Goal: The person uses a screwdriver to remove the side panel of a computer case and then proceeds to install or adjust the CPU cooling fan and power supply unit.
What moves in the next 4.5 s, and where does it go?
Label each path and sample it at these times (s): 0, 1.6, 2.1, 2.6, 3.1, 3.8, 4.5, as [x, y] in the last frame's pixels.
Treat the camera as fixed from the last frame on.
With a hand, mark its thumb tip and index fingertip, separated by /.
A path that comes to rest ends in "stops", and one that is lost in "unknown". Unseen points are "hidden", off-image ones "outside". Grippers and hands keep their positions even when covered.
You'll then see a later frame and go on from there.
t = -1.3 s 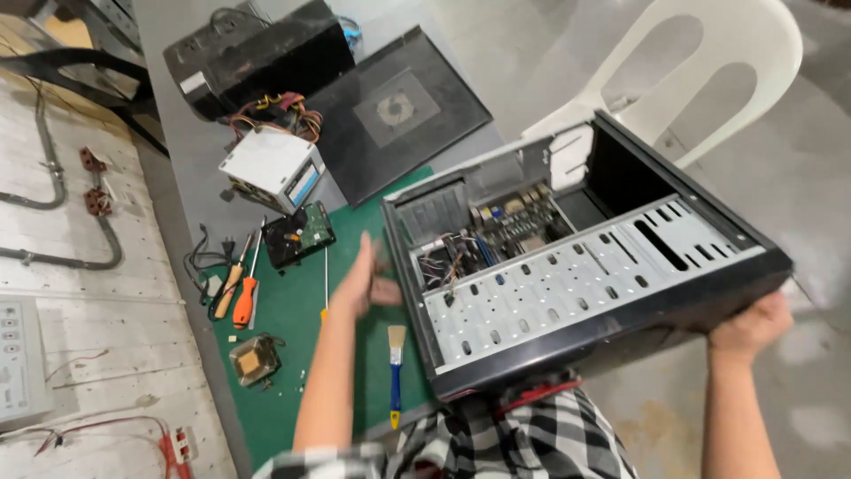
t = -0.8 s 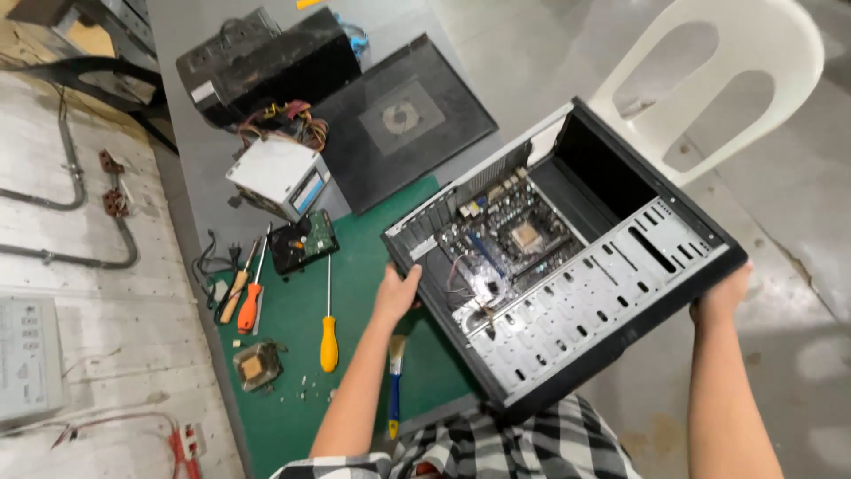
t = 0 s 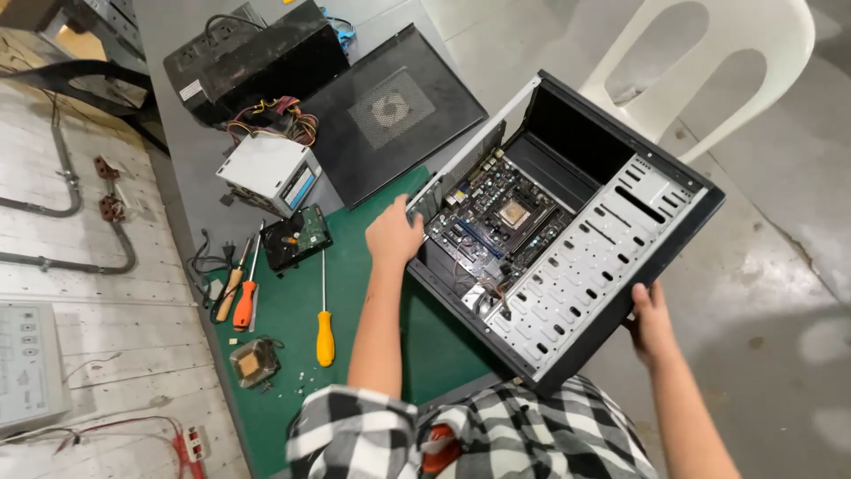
open black computer case: [558, 237] hidden hidden hidden [531, 250] stops
CPU cooler with black fan: [254, 362] [254, 362] [261, 346] [256, 374] [468, 292] [514, 281] [495, 271]
blue-handled paintbrush: hidden [379, 363] [396, 340] stops
left hand: [418, 212]/[402, 194] [387, 414]/[384, 410] [285, 343]/[231, 338] [259, 380]/[225, 351] [479, 315]/[477, 281] [502, 291]/[514, 300] [460, 248]/[470, 230]

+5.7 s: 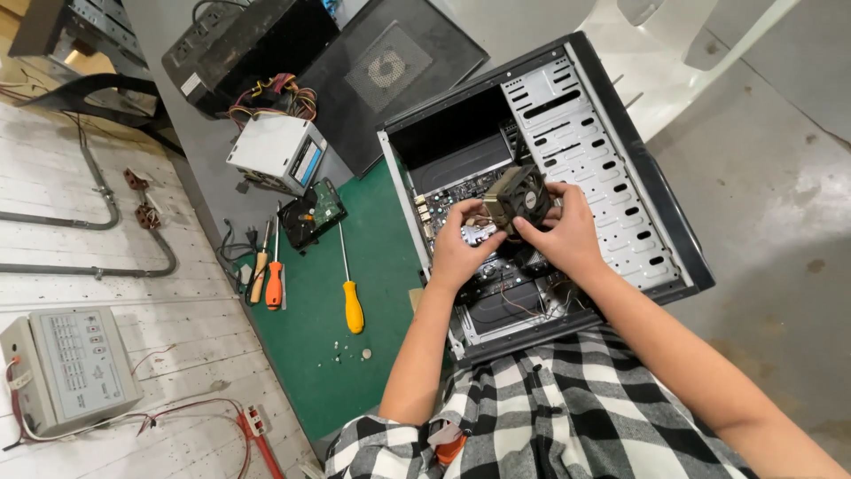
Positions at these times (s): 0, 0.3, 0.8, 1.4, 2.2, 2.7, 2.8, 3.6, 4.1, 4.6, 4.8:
CPU cooler with black fan: [516, 200] [519, 199] [519, 200] [521, 197] [485, 215] [486, 223] [489, 224] [488, 221] [478, 216] stops
left hand: [504, 235]/[481, 205] [510, 234]/[484, 210] [506, 230]/[487, 225] [507, 234]/[487, 220] [461, 222]/[455, 203] [469, 227]/[467, 210] [470, 227]/[468, 209] [480, 184]/[482, 175] [445, 232]/[457, 208] [435, 233]/[453, 215] [432, 234]/[452, 217]
right hand: [517, 223]/[550, 189] [514, 225]/[553, 184] [513, 231]/[552, 181] [513, 227]/[559, 171] [512, 241]/[537, 192] [525, 227]/[524, 208] [533, 221]/[529, 205] [510, 243]/[478, 188] [503, 243]/[476, 189] [495, 244]/[472, 192] [502, 241]/[470, 191]

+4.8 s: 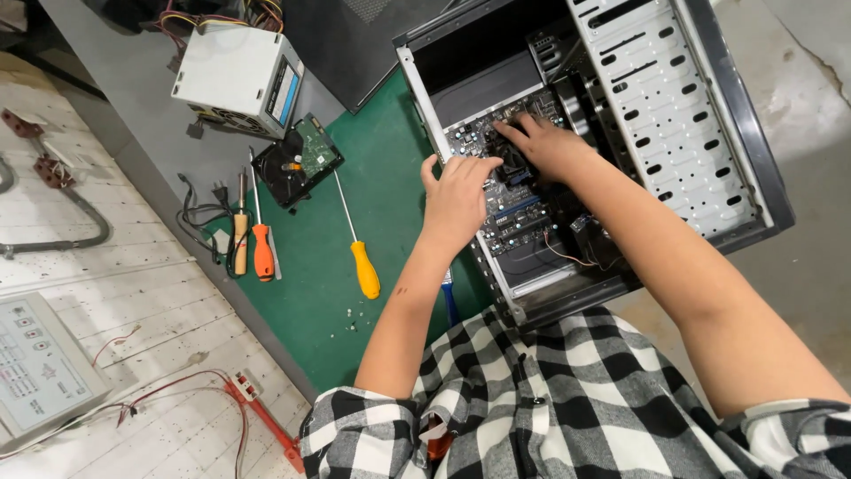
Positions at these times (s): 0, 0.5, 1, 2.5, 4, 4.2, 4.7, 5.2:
open black computer case: [588, 136] [588, 136] [588, 136] [595, 165] [602, 175] [614, 159] stops
CPU cooler with black fan: [515, 154] [531, 155] [534, 151] [659, 165] [659, 165] [659, 165] [585, 187] [574, 192]
left hand: [473, 182]/[499, 161] [468, 182]/[499, 164] [469, 184]/[498, 167] [424, 94]/[421, 35] [555, 254]/[538, 252] [539, 185]/[534, 177] [551, 266]/[540, 243] [540, 282]/[536, 271]
right hand: [537, 183]/[500, 125] [527, 164]/[498, 138] [518, 177]/[515, 180] [673, 241]/[696, 212] [747, 100]/[773, 71] [605, 199]/[596, 178] [567, 241]/[540, 186] [567, 243]/[550, 194]

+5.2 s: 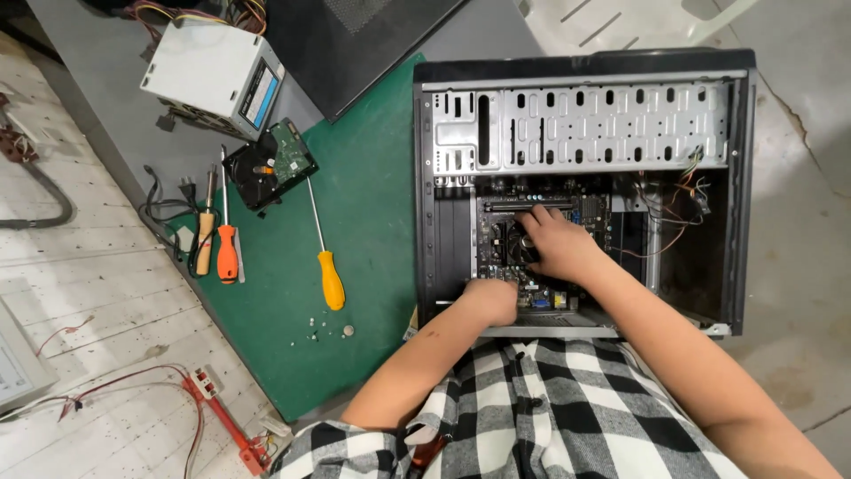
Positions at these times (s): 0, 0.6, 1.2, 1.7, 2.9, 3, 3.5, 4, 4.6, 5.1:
CPU cooler with black fan: [528, 245] [525, 245] [542, 246] [551, 249] [546, 245] [546, 245] [545, 242] [539, 242] stops
left hand: [507, 306]/[505, 294] [493, 254]/[494, 234] [485, 232]/[492, 233] [483, 238]/[490, 242] [490, 244]/[484, 242] [490, 245]/[484, 242] [492, 246]/[488, 248] stops
right hand: [535, 270]/[524, 220] [535, 269]/[523, 218] [564, 254]/[568, 228] [562, 256]/[561, 236] [559, 255]/[562, 236] [559, 254]/[563, 236] [557, 254]/[562, 248] [567, 251]/[561, 236] [566, 259]/[563, 240] [564, 244]/[563, 235]

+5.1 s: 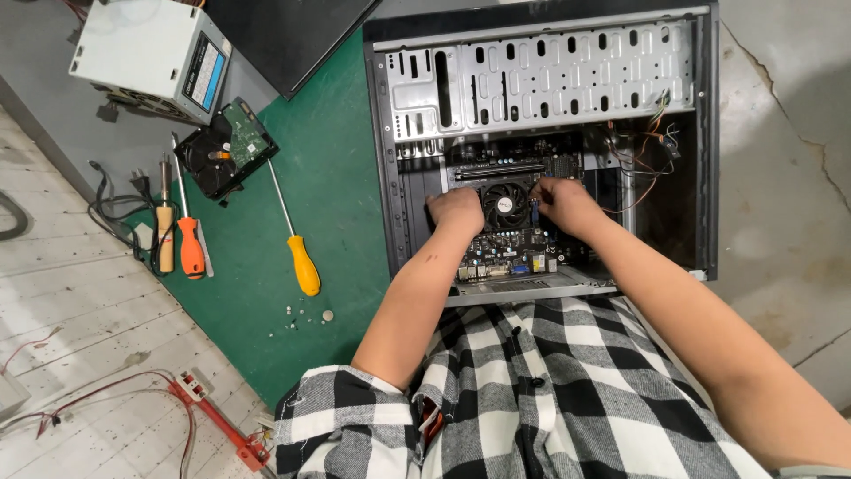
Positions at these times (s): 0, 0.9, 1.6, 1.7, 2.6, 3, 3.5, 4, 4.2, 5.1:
open black computer case: [545, 153] [545, 153] [545, 153] [545, 153] [541, 170] [548, 160] [553, 144] stops
left hand: [461, 220]/[467, 219] [471, 213]/[468, 217] [466, 215]/[468, 219] [465, 215]/[468, 220] [496, 262]/[502, 248] [511, 221]/[508, 205] [475, 252]/[469, 235] [480, 251]/[474, 231] [496, 258]/[469, 224] [495, 266]/[478, 237]
right hand: [540, 208]/[538, 200] [541, 226]/[530, 180] [532, 193]/[536, 190] [529, 190]/[534, 186] [615, 232]/[617, 219] [596, 256]/[588, 245] [608, 239]/[598, 232] [611, 237]/[600, 226] [582, 254]/[569, 232] [489, 268]/[486, 268]

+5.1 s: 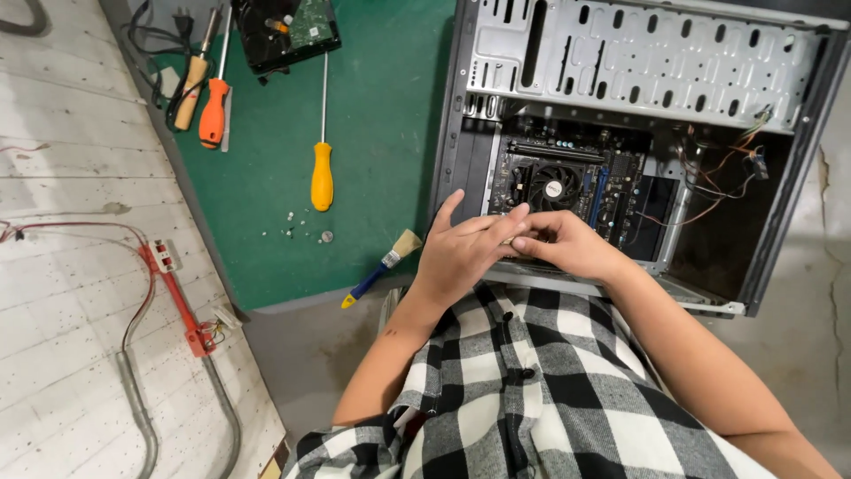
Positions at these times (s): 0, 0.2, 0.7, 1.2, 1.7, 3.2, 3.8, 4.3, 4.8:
left hand: [520, 242]/[519, 204] [491, 223]/[474, 180] [469, 214]/[469, 184] [466, 212]/[469, 189] [464, 213]/[468, 192] [443, 213]/[448, 193] [332, 166]/[321, 149] outside outside
right hand: [511, 242]/[508, 241] [543, 195]/[547, 191] [519, 173]/[522, 165] [523, 171]/[521, 164] [521, 165]/[518, 162] [510, 177]/[508, 152] [621, 243]/[624, 214] [548, 266]/[547, 257] unknown

